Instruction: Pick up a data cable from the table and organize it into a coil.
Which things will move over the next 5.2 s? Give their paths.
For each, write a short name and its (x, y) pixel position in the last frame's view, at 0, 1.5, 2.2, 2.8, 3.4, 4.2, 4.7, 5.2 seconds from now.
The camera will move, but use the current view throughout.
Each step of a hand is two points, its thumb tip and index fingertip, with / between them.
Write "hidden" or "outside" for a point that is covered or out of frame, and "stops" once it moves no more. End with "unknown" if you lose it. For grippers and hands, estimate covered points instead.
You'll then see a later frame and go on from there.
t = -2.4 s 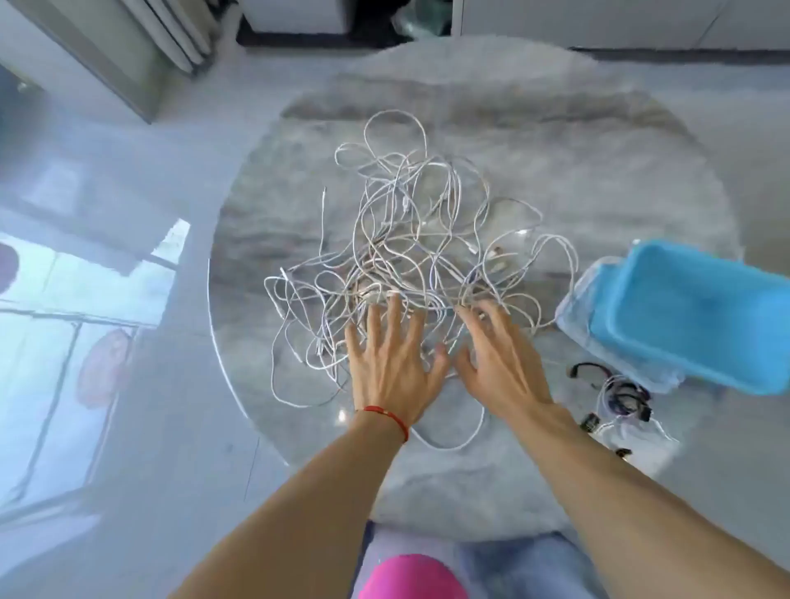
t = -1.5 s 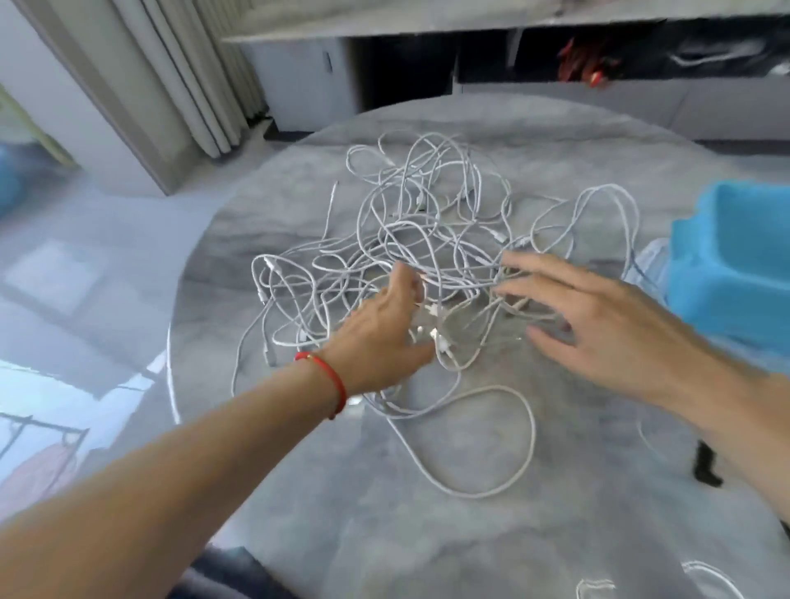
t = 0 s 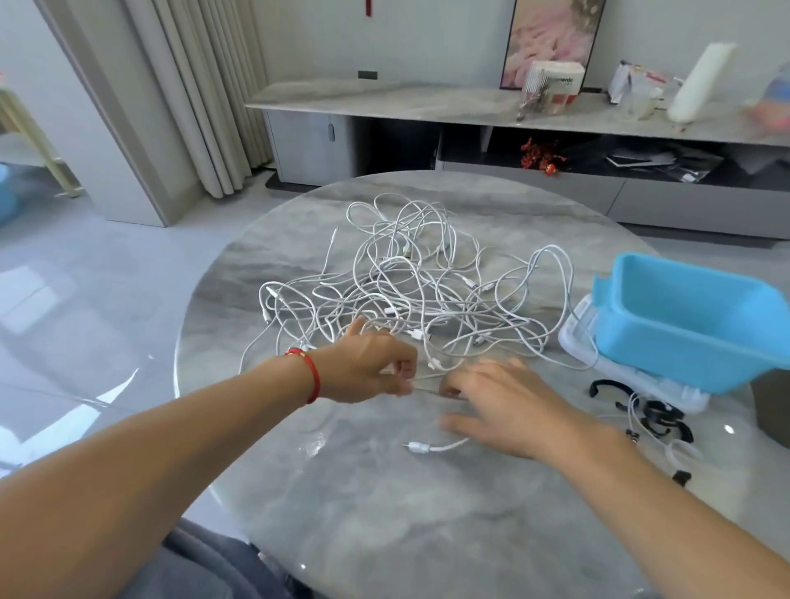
white data cable: (447, 414) (465, 379) (473, 425) (455, 404) (484, 385) (469, 424) (496, 436) (492, 452)
left hand: (413, 381)/(403, 377) (411, 332)/(417, 325) (414, 323)/(410, 316) (424, 327)/(422, 318) (413, 317)/(414, 302) (410, 318)/(412, 309) (412, 308)/(404, 303) (426, 317)/(415, 304)
right hand: (437, 415)/(439, 389) (418, 379)/(424, 390) (419, 348)/(433, 365) (423, 346)/(437, 350) (448, 346)/(457, 358) (432, 364)/(436, 354) (420, 314)/(431, 353) (427, 332)/(451, 346)

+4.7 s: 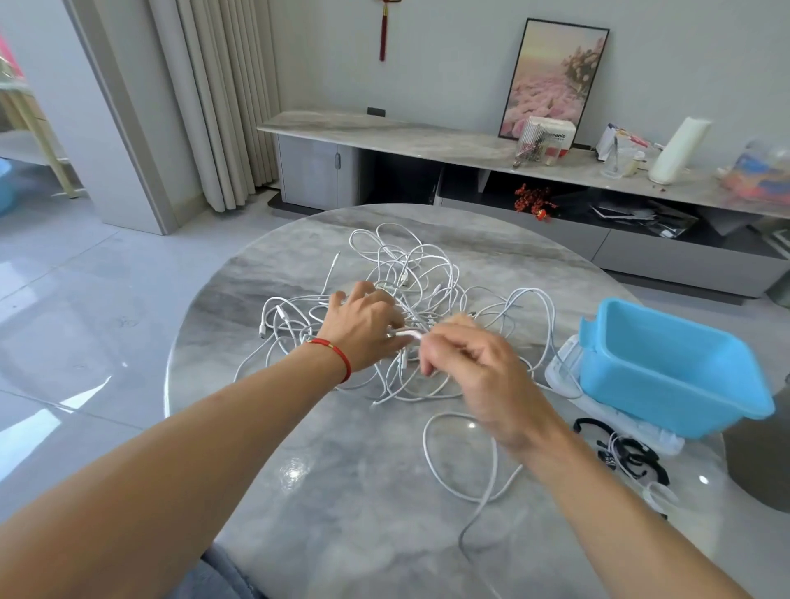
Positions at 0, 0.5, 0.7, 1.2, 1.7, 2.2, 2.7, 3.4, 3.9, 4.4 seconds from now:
white data cable: (488, 463) (479, 482) (482, 484) (532, 451) (481, 473) (515, 450) (474, 489) (485, 473) (492, 464) (476, 471)
left hand: (409, 336)/(401, 330) (422, 345)/(412, 332) (423, 344)/(412, 332) (417, 342)/(408, 329) (417, 348)/(408, 342) (410, 336)/(399, 326) (393, 325)/(398, 326) (405, 335)/(380, 333) (406, 338)/(381, 330) (390, 349)/(378, 332)
right hand: (422, 342)/(430, 379) (423, 360)/(446, 374) (421, 353)/(449, 362) (474, 389)/(488, 404) (419, 341)/(430, 362) (483, 342)/(503, 378) (378, 366)/(392, 381) (414, 414)/(407, 391) (398, 367)/(401, 407) (399, 385)/(404, 371)

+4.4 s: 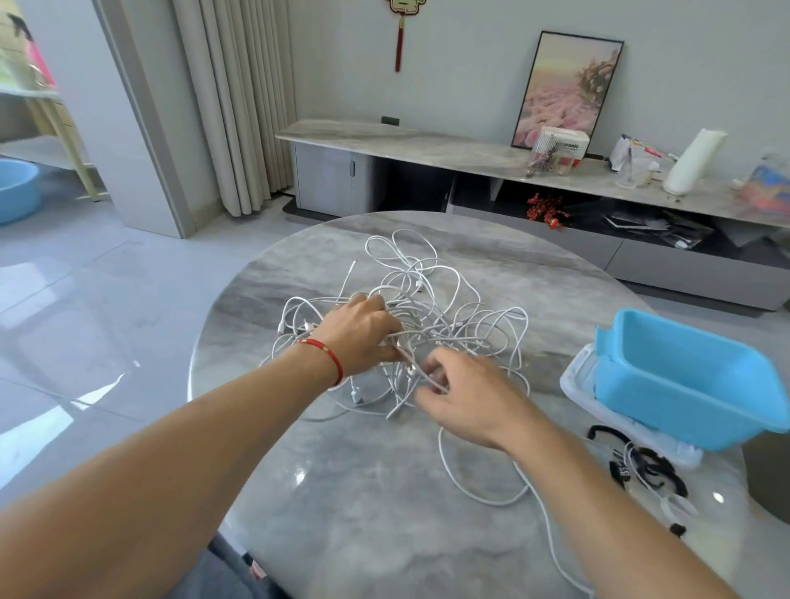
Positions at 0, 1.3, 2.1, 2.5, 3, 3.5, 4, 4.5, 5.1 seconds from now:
white data cable: (494, 475) (531, 452) (515, 412) (504, 388) (478, 388) (490, 384) (488, 373) (504, 359) (509, 351)
left hand: (408, 353)/(395, 336) (381, 361)/(415, 330) (480, 283)/(498, 308) (472, 277)/(497, 294) (446, 311)/(452, 325) (463, 318)/(465, 337) (463, 309)/(459, 331) (482, 313)/(479, 338) (496, 326)/(495, 347)
right hand: (419, 389)/(423, 375) (559, 292)/(593, 341) (489, 295)/(478, 316) (481, 299)/(483, 315) (466, 342)/(476, 362) (469, 340)/(481, 357) (480, 343)/(493, 358) (519, 310)/(518, 308) (530, 297)/(532, 291)

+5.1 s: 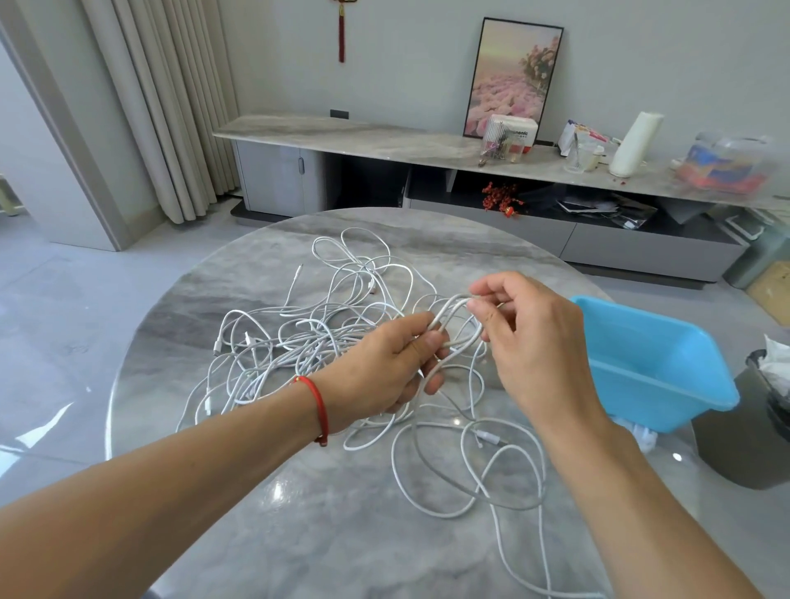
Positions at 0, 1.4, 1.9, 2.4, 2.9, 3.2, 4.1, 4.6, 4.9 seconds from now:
white data cable: (454, 358) (420, 356) (429, 356) (440, 351) (446, 345) (453, 341) (378, 315) (424, 358) (424, 346)
left hand: (438, 332)/(439, 355) (418, 339)/(423, 364) (412, 344)/(406, 365) (431, 337)/(421, 360) (442, 340)/(445, 354) (462, 350)/(449, 370) (388, 301)/(381, 322) (425, 369)/(434, 379) (448, 332)/(405, 366)
right hand: (472, 299)/(474, 291) (412, 385)/(430, 382) (462, 353)/(474, 357) (467, 331)/(466, 323) (479, 300)/(480, 292) (479, 303)/(479, 293) (398, 387)/(392, 392) (397, 386)/(438, 370) (457, 360)/(474, 364)

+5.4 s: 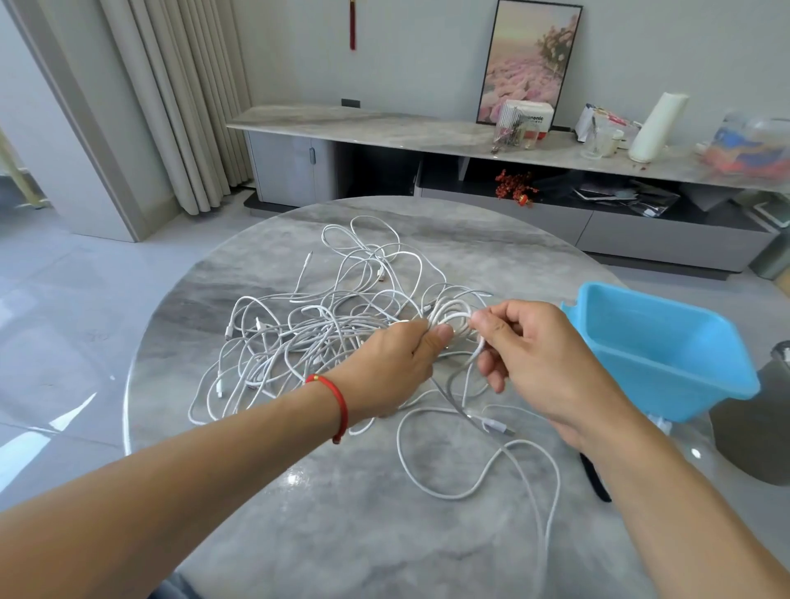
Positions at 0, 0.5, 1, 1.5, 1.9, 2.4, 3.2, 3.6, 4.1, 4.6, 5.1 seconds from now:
white data cable: (451, 333) (457, 332) (448, 325) (363, 288) (390, 301) (407, 369) (431, 357) (454, 356) (451, 338) (443, 323) (431, 315)
left hand: (448, 324)/(425, 363) (467, 331)/(451, 366) (447, 316)/(430, 351) (367, 259)/(370, 292) (399, 285)/(392, 316) (416, 366)/(431, 380) (450, 363)/(401, 380) (464, 355)/(417, 372) (454, 345)/(415, 359) (456, 328)/(431, 353) (445, 316)/(431, 344)
right hand: (476, 312)/(470, 333) (491, 305)/(489, 309) (494, 297)/(488, 298) (423, 391)/(406, 389) (391, 384)/(389, 388) (394, 379)/(435, 367) (476, 362)/(476, 368) (478, 326)/(478, 336) (480, 316)/(478, 314) (481, 299)/(479, 301) (472, 297)/(477, 284)

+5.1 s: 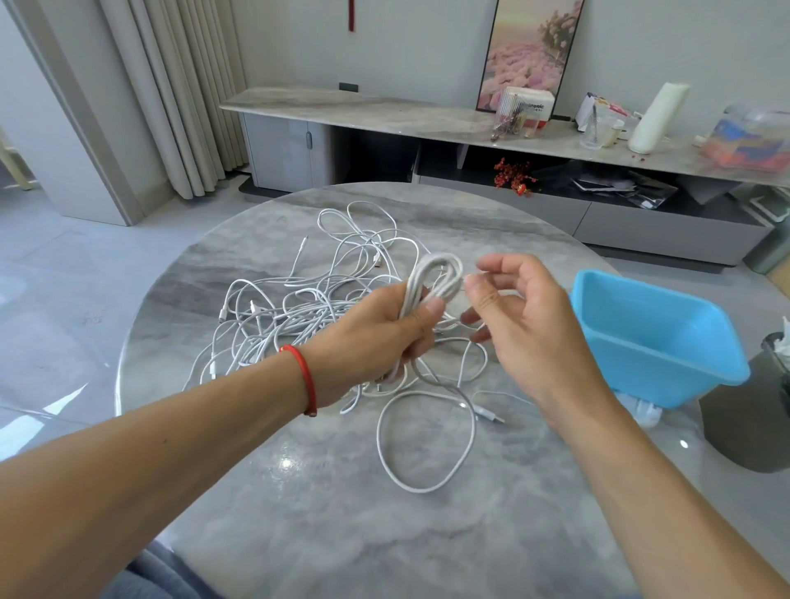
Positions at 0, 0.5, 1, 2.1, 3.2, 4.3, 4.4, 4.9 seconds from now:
white data cable: (426, 296) (357, 272) (412, 324) (422, 326) (439, 331) (416, 338) (420, 339) (427, 332)
left hand: (440, 297)/(426, 325) (378, 252)/(364, 276) (425, 345)/(431, 373) (422, 337)/(382, 350) (456, 360)/(421, 357) (439, 328)/(425, 369) (444, 327)/(427, 363) (462, 328)/(431, 358)
right hand: (468, 278)/(473, 266) (390, 356)/(390, 374) (365, 400)/(430, 358) (466, 313)/(470, 332) (472, 304)/(475, 313) (414, 361)/(461, 334) (418, 360)/(467, 324) (496, 271)/(478, 284)

